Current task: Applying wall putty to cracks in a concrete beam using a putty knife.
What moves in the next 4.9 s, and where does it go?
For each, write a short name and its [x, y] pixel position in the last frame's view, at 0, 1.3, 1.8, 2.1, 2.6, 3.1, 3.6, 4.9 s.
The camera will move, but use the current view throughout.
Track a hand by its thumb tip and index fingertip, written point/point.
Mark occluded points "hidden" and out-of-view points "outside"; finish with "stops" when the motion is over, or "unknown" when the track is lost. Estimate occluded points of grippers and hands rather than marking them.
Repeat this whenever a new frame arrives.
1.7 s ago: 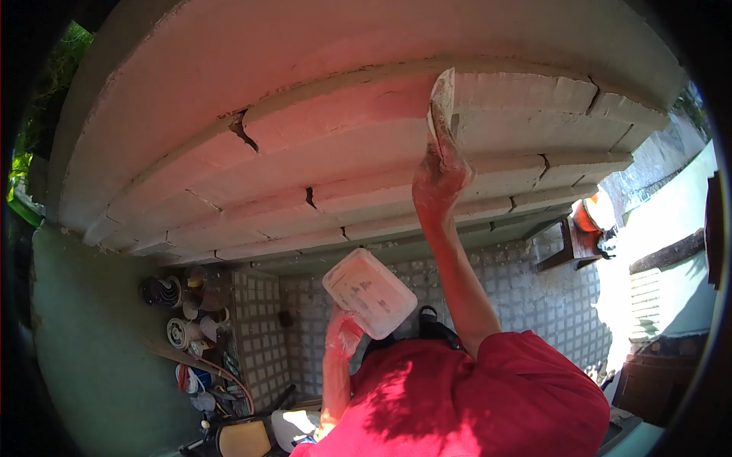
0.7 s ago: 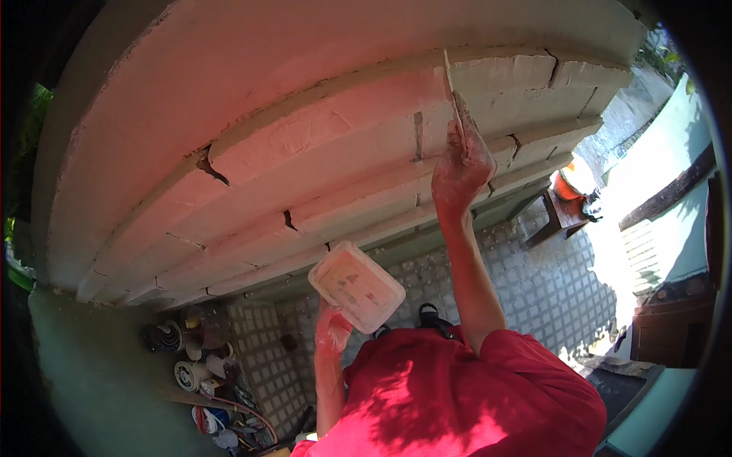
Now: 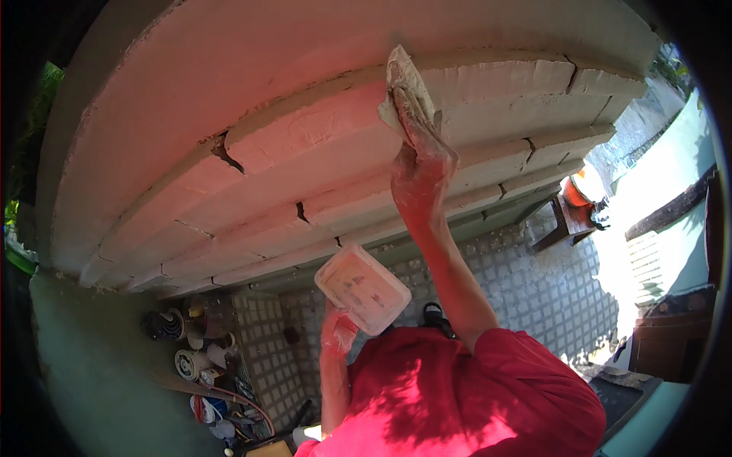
wide red putty scraper: [407, 94] [330, 134] [379, 140] [369, 120] [454, 110] [392, 107] [266, 101] [374, 129]
rectangular plastic putty tub: [363, 289] [340, 293] [342, 292] [342, 290] [337, 292] [329, 291] [332, 288] [326, 300]
left hand: [340, 308]/[338, 283] [320, 311]/[318, 286] [320, 311]/[318, 286] [321, 311]/[317, 285] [318, 312]/[313, 288] [309, 311]/[307, 286] [311, 305]/[311, 281] [305, 319]/[305, 295]
right hand: [410, 147]/[398, 102] [364, 170]/[332, 135] [392, 156]/[368, 148] [389, 149]/[359, 136] [453, 132]/[451, 102] [412, 134]/[403, 89] [283, 127]/[273, 107] [368, 173]/[355, 136]

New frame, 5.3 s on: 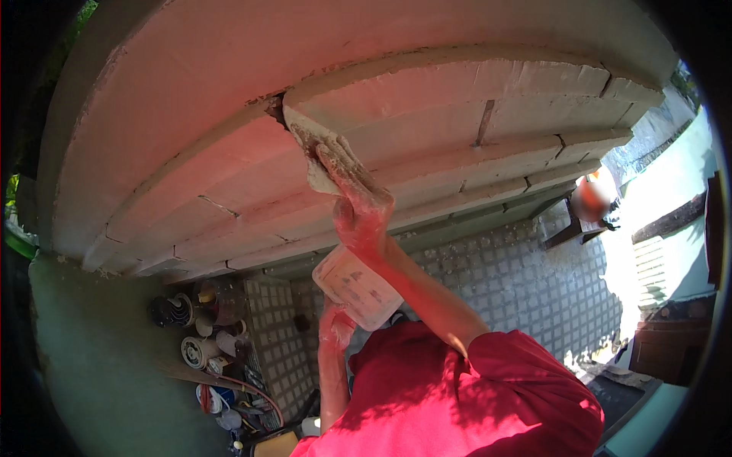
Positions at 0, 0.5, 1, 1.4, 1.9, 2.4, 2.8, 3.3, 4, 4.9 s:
wide red putty scraper: [320, 149] [366, 126] [383, 123] [507, 136] [353, 150] [354, 118] [409, 110] [417, 118] [326, 111] [346, 125]
rectangular plastic putty tub: [358, 286] [362, 283] [362, 284] [360, 284] [353, 290] [352, 291] [345, 292] [343, 291] [341, 291] [335, 295]
left hand: [339, 305]/[336, 278] [341, 304]/[337, 278] [339, 302]/[336, 277] [338, 304]/[336, 278] [333, 309]/[330, 284] [332, 311]/[328, 285] [325, 311]/[323, 285] [323, 310]/[320, 284] [321, 310]/[318, 282] [316, 313]/[313, 287]
right hand: [357, 185]/[337, 148] [375, 167]/[360, 135] [391, 166]/[377, 133] [481, 152]/[491, 141] [359, 179]/[363, 158] [363, 170]/[350, 124] [397, 164]/[394, 118] [405, 157]/[405, 125] [347, 167]/[322, 121] [364, 152]/[333, 135]

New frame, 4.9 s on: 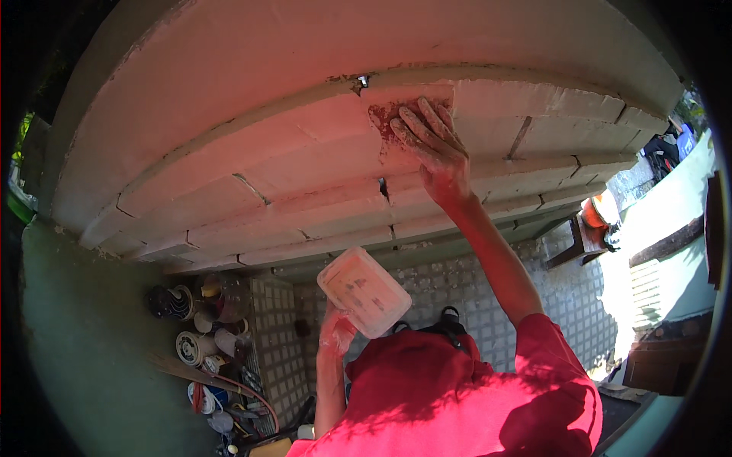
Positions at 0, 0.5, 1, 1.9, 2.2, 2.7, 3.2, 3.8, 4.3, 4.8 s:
wide red putty scraper: [412, 121] [423, 119] [485, 124] [442, 149] [406, 164] [445, 145] [480, 143] [426, 126] [427, 127] [430, 139]
rectangular plastic putty tub: [364, 292] [362, 293] [363, 293] [348, 304] [352, 303] [351, 305] [347, 310] hidden hidden hidden
left hand: [344, 310]/[340, 284] [340, 313]/[337, 286] [342, 312]/[339, 286] [331, 322]/[329, 295] [331, 321]/[330, 294] [332, 325]/[329, 297] [327, 330]/[323, 304] unknown
right hand: [423, 149]/[401, 127] [434, 149]/[412, 131] [470, 167]/[473, 126] [431, 163]/[448, 150] [403, 191]/[417, 170] [433, 167]/[443, 147] [457, 175]/[470, 147] [435, 154]/[420, 133] [438, 148]/[420, 132] [442, 156]/[422, 142]

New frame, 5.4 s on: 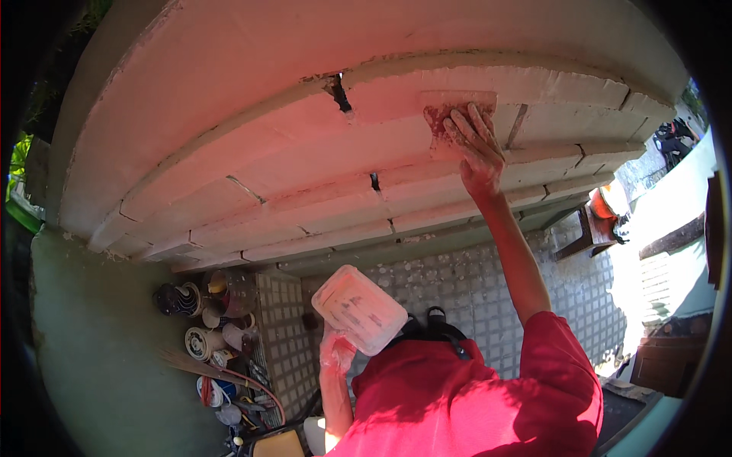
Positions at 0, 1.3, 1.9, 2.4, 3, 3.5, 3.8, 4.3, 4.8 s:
wide red putty scraper: [459, 121] [367, 127] [351, 202] [302, 275] [303, 285] [306, 296] [320, 284] [340, 278] [360, 261]
rectangular plastic putty tub: [359, 310] [372, 304] [307, 280] [298, 289] [297, 294] [305, 296] [313, 288] [340, 278] [351, 272]
left hand: [338, 330]/[335, 305] [355, 326]/[349, 301] [287, 303]/[286, 272] [276, 302]/[282, 276] [271, 294]/[278, 271] [279, 293]/[289, 273] [283, 286]/[294, 266] [310, 274]/[326, 259] [322, 271]/[330, 250]
right hand: [471, 143]/[451, 124] [392, 173]/[378, 127] [355, 225]/[355, 207] [309, 282]/[310, 264] [313, 289]/[305, 262] [321, 297]/[309, 276] [333, 286]/[322, 263] [360, 276]/[346, 254] [372, 261]/[366, 234]

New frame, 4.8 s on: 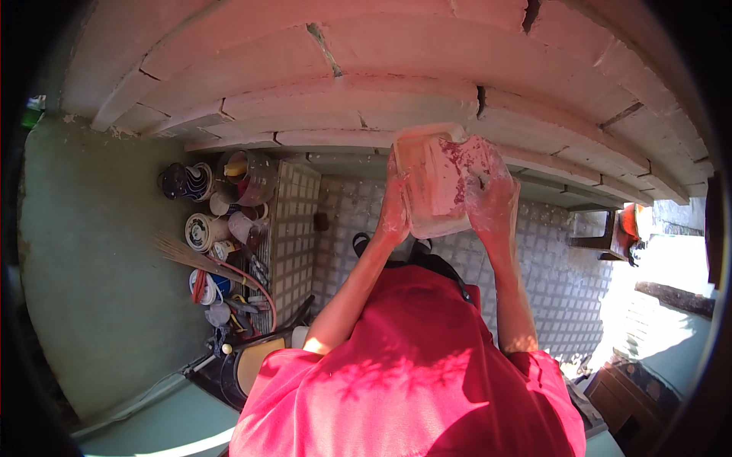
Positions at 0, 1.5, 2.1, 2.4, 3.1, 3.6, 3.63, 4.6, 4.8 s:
wide red putty scraper: [457, 171] [432, 172] [432, 173] [433, 159] [521, 33] [518, 35] [520, 35] [448, 20] [447, 27]
rectangular plastic putty tub: [432, 181] [421, 166] [422, 165] [414, 155] [381, 156] [356, 161] [355, 162] [335, 176] [335, 175]
left hand: [403, 169]/[410, 149] [391, 148]/[408, 139] [394, 145]/[403, 140] [376, 135]/[400, 130] [342, 140]/[366, 134] [320, 148]/[343, 140] unknown
right hand: [472, 176]/[474, 145] [455, 182]/[456, 154] [444, 177]/[452, 155] [445, 165]/[454, 140] [518, 57]/[559, 59] [508, 56]/[551, 60] [507, 58]/[548, 60] [446, 50]/[431, 28] [451, 57]/[434, 37]

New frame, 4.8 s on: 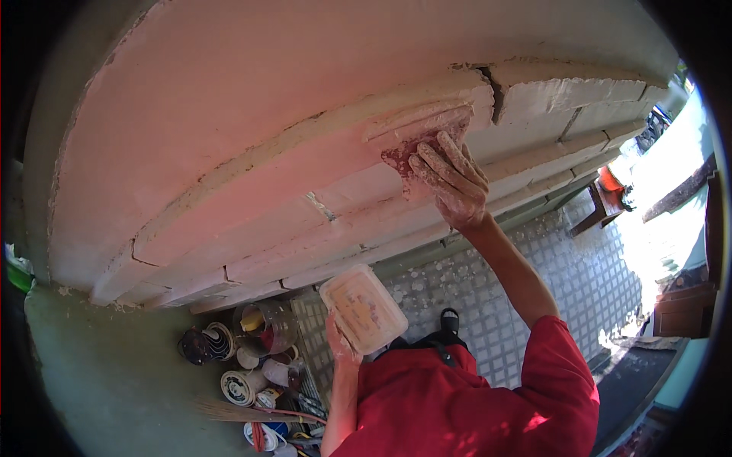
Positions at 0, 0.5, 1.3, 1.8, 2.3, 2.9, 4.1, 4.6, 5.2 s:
wide red putty scraper: [421, 145] [432, 173] [437, 173] [457, 164] [419, 136] [460, 134] [459, 141] [473, 136] [441, 150]
right hand: [434, 173]/[416, 163] [451, 196]/[431, 185] [452, 193]/[433, 182] [467, 189]/[456, 173] [426, 182]/[425, 148] [462, 177]/[462, 145] [473, 177]/[474, 150] [470, 177]/[471, 148] [449, 180]/[446, 158]

